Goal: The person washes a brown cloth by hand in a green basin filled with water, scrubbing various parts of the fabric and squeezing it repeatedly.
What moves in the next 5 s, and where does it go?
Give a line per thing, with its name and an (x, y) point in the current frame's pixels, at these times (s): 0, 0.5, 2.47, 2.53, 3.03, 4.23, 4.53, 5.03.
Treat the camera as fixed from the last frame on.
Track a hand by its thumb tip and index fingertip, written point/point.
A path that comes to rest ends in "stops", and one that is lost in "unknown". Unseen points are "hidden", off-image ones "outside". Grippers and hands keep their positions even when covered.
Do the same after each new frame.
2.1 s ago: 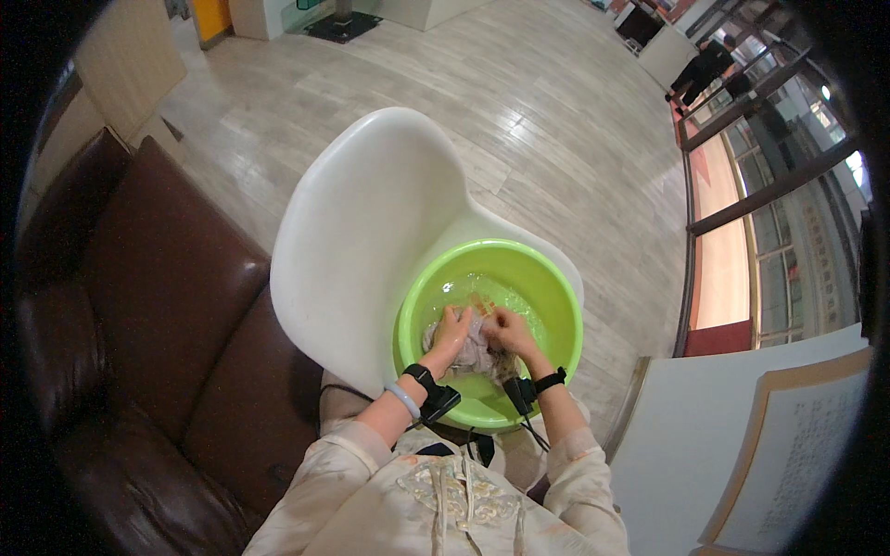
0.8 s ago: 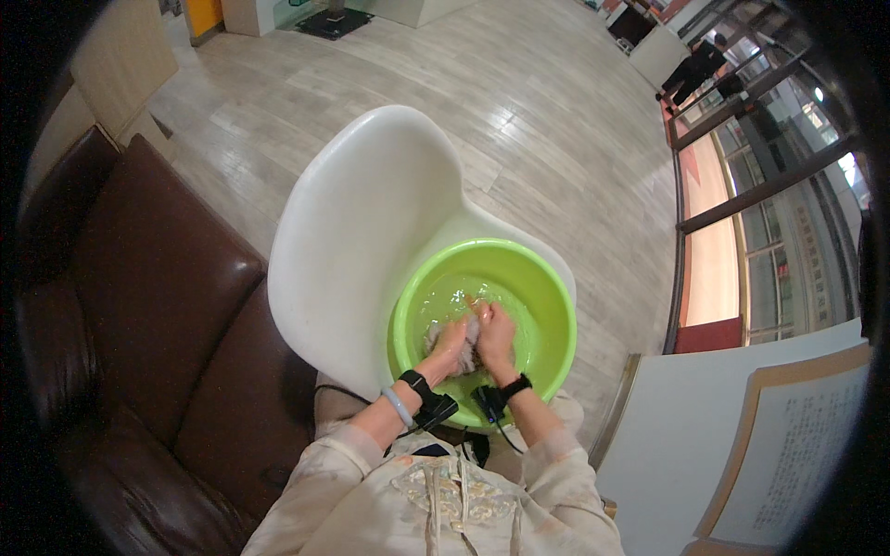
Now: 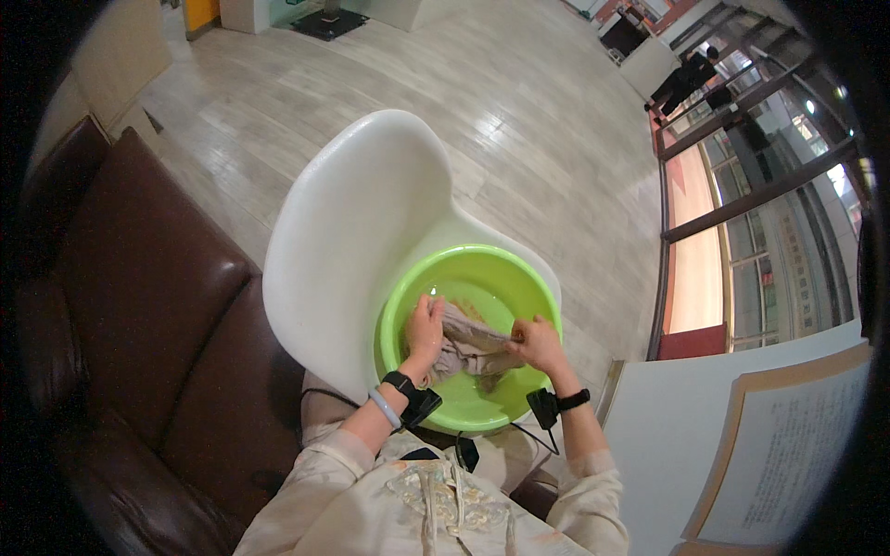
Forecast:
wet grayish-brown cloth: (469, 346) (464, 348) (446, 363) (444, 371) (458, 340) (440, 372) (461, 348) (459, 343)
left hand: (443, 301)/(432, 309) (459, 327)/(441, 314) (454, 317)/(463, 326) (445, 315)/(459, 322) (456, 319)/(436, 311) (445, 314)/(455, 317) (450, 310)/(452, 317) (446, 324)/(433, 307)
right hand: (509, 342)/(518, 331) (481, 325)/(493, 313) (463, 311)/(466, 318) (446, 321)/(449, 323) (476, 327)/(489, 322) (443, 319)/(450, 320) (481, 317)/(486, 320) (479, 325)/(493, 316)

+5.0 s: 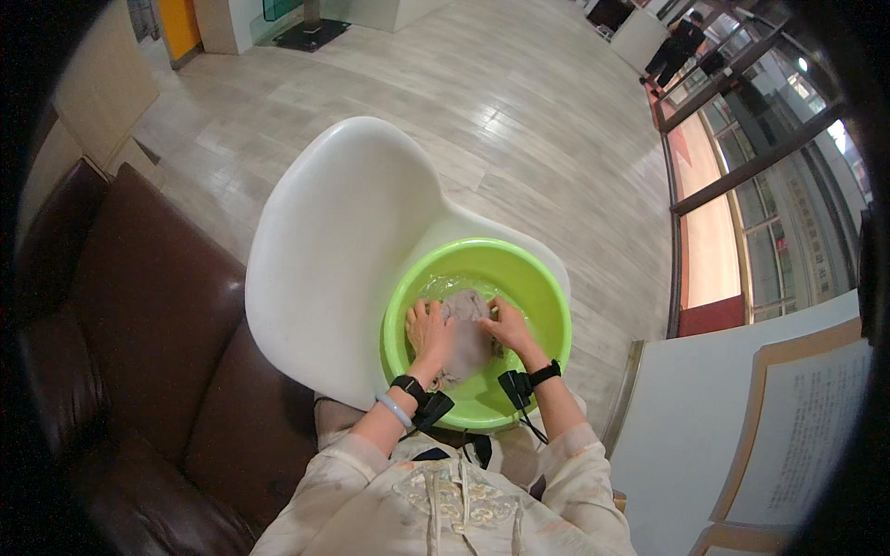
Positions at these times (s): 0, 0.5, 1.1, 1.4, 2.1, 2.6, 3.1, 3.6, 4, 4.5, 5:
wet grayish-brown cloth: (466, 339) (472, 339) (464, 341) (443, 369) (461, 355) (439, 360) (442, 347) (438, 355) (440, 358) (447, 349) (440, 366)
left hand: (450, 322)/(436, 306) (456, 331)/(443, 313) (454, 313)/(439, 298) (446, 304)/(456, 311) (434, 306)/(449, 310) (452, 305)/(460, 315) (449, 320)/(437, 304) (446, 303)/(454, 314) (449, 306)/(457, 314) (450, 312)/(439, 309) (448, 303)/(456, 312)
right hand: (485, 319)/(499, 309) (496, 308)/(513, 304) (494, 306)/(500, 305) (439, 319)/(445, 315) (434, 318)/(434, 321) (455, 312)/(456, 319) (475, 315)/(479, 304) (459, 307)/(464, 306) (466, 306)/(464, 314) (485, 300)/(489, 301) (440, 314)/(447, 315)

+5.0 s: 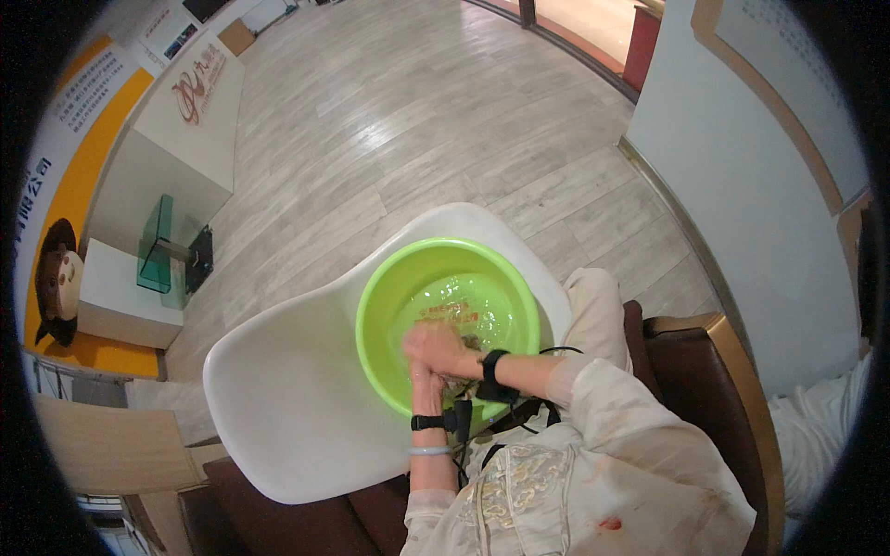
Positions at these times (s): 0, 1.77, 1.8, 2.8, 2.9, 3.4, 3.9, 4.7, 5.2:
wet grayish-brown cloth: (462, 375) (424, 357) (423, 359) (444, 347) (455, 347) (445, 356) (444, 366) (466, 356) (472, 333)
left hand: (415, 335)/(433, 328) (372, 346)/(361, 346) (368, 347)/(357, 347) (386, 328)/(368, 327) (407, 336)/(388, 332) (441, 344)/(422, 325) (417, 354)/(402, 348) (452, 330)/(427, 320) (462, 350)/(451, 342)
right hand: (414, 351)/(421, 344) (460, 315)/(454, 306) (459, 310)/(451, 303) (454, 325)/(455, 324) (467, 333)/(472, 320) (432, 315)/(440, 319) (461, 339)/(458, 327) (454, 329)/(448, 315) (470, 298)/(462, 284)

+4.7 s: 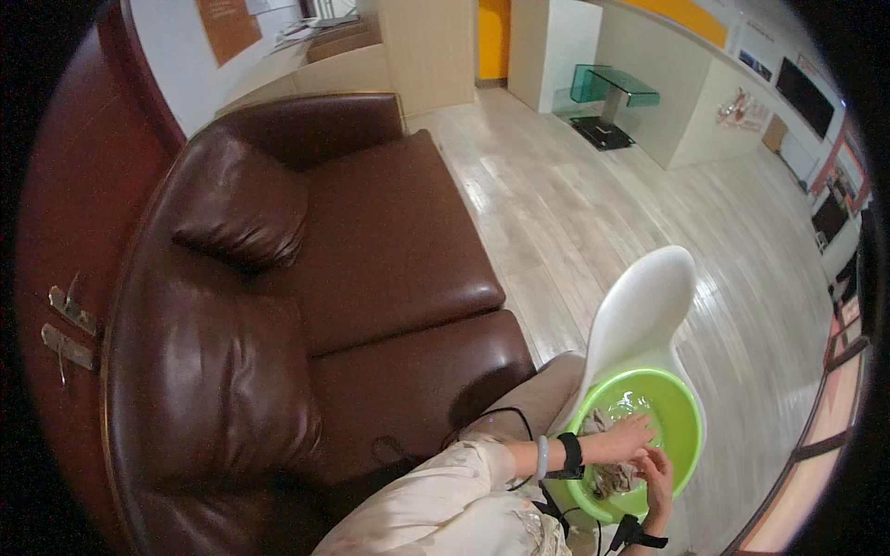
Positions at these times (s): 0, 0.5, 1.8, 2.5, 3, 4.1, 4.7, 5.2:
wet grayish-brown cloth: (612, 466) (616, 462) (600, 446) (601, 455) (615, 454) (612, 453) (614, 450) (605, 455)
left hand: (637, 456)/(647, 435) (607, 457)/(612, 446) (615, 413)/(611, 421) (618, 427)/(618, 439) (633, 413)/(629, 417) (610, 431)/(606, 413) (620, 431)/(613, 418) (623, 427)/(625, 438)
right hand: (641, 459)/(645, 450) (643, 459)/(653, 452) (627, 428)/(622, 435) (637, 420)/(633, 430) (636, 433)/(627, 447) (648, 437)/(654, 440) (643, 441)/(654, 439) (639, 416)/(641, 423)

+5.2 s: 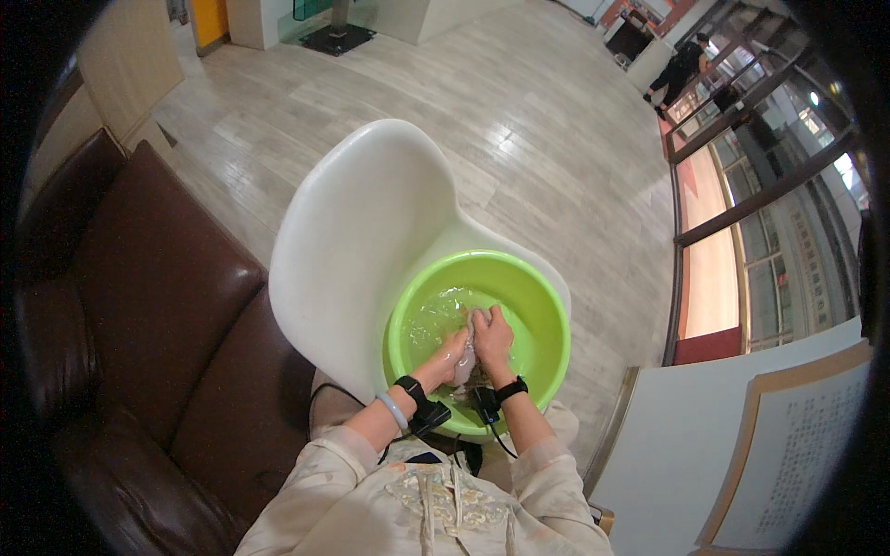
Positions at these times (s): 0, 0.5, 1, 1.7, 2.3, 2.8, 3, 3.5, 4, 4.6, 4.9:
wet grayish-brown cloth: (466, 364) (463, 369) (476, 351) (475, 358) (473, 354) (465, 356) (458, 357) (471, 354) (470, 345) (449, 347) (450, 347)
left hand: (467, 326)/(477, 333) (463, 316)/(477, 322) (457, 316)/(446, 302) (467, 331)/(449, 320) (440, 302)/(457, 309) (442, 305)/(451, 312) (454, 309)/(451, 316) (457, 321)/(449, 306) (443, 321)/(433, 295) (435, 318)/(430, 296) (443, 319)/(423, 306)
right hand: (474, 311)/(482, 315) (469, 321)/(476, 323) (508, 311)/(518, 320) (497, 323)/(505, 318) (448, 310)/(454, 313) (449, 316)/(452, 315) (466, 317)/(463, 318) (488, 313)/(497, 316) (512, 303)/(518, 292) (477, 318)/(482, 309) (478, 316)/(488, 310)

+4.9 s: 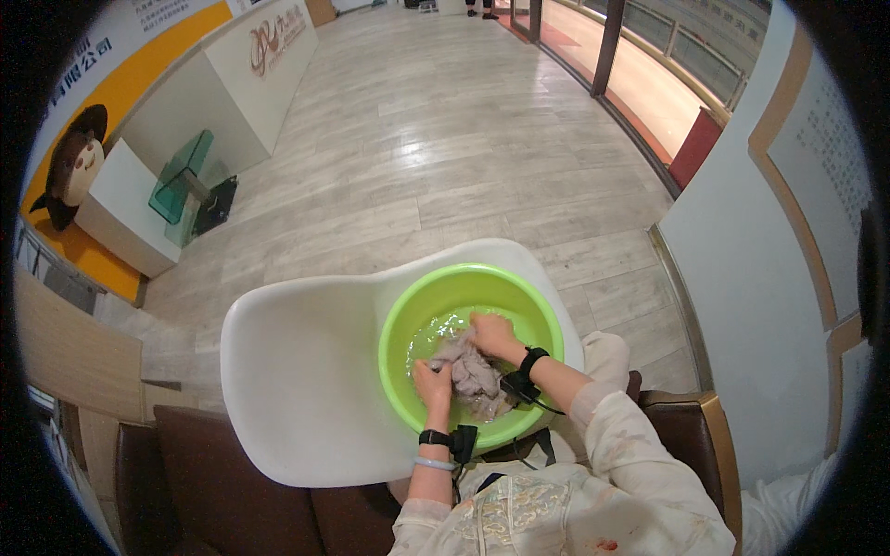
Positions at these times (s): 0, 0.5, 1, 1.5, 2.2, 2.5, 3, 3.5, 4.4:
wet grayish-brown cloth: (473, 375) (472, 373) (474, 371) (471, 370) (482, 381) (467, 382) (483, 382) (475, 397) (488, 378)
left hand: (449, 361)/(427, 364) (441, 366)/(427, 355) (455, 363)/(438, 355) (444, 363)/(425, 356) (425, 355)/(442, 349) (434, 352)/(458, 348) (429, 361)/(449, 354) (445, 350)/(460, 351) (434, 360)/(450, 353)
right hand: (472, 335)/(477, 322) (481, 337)/(480, 325) (473, 338)/(482, 321) (487, 331)/(483, 318) (432, 363)/(439, 360) (448, 344)/(458, 342) (426, 381)/(435, 379) (450, 366)/(454, 357) (427, 378)/(434, 372)

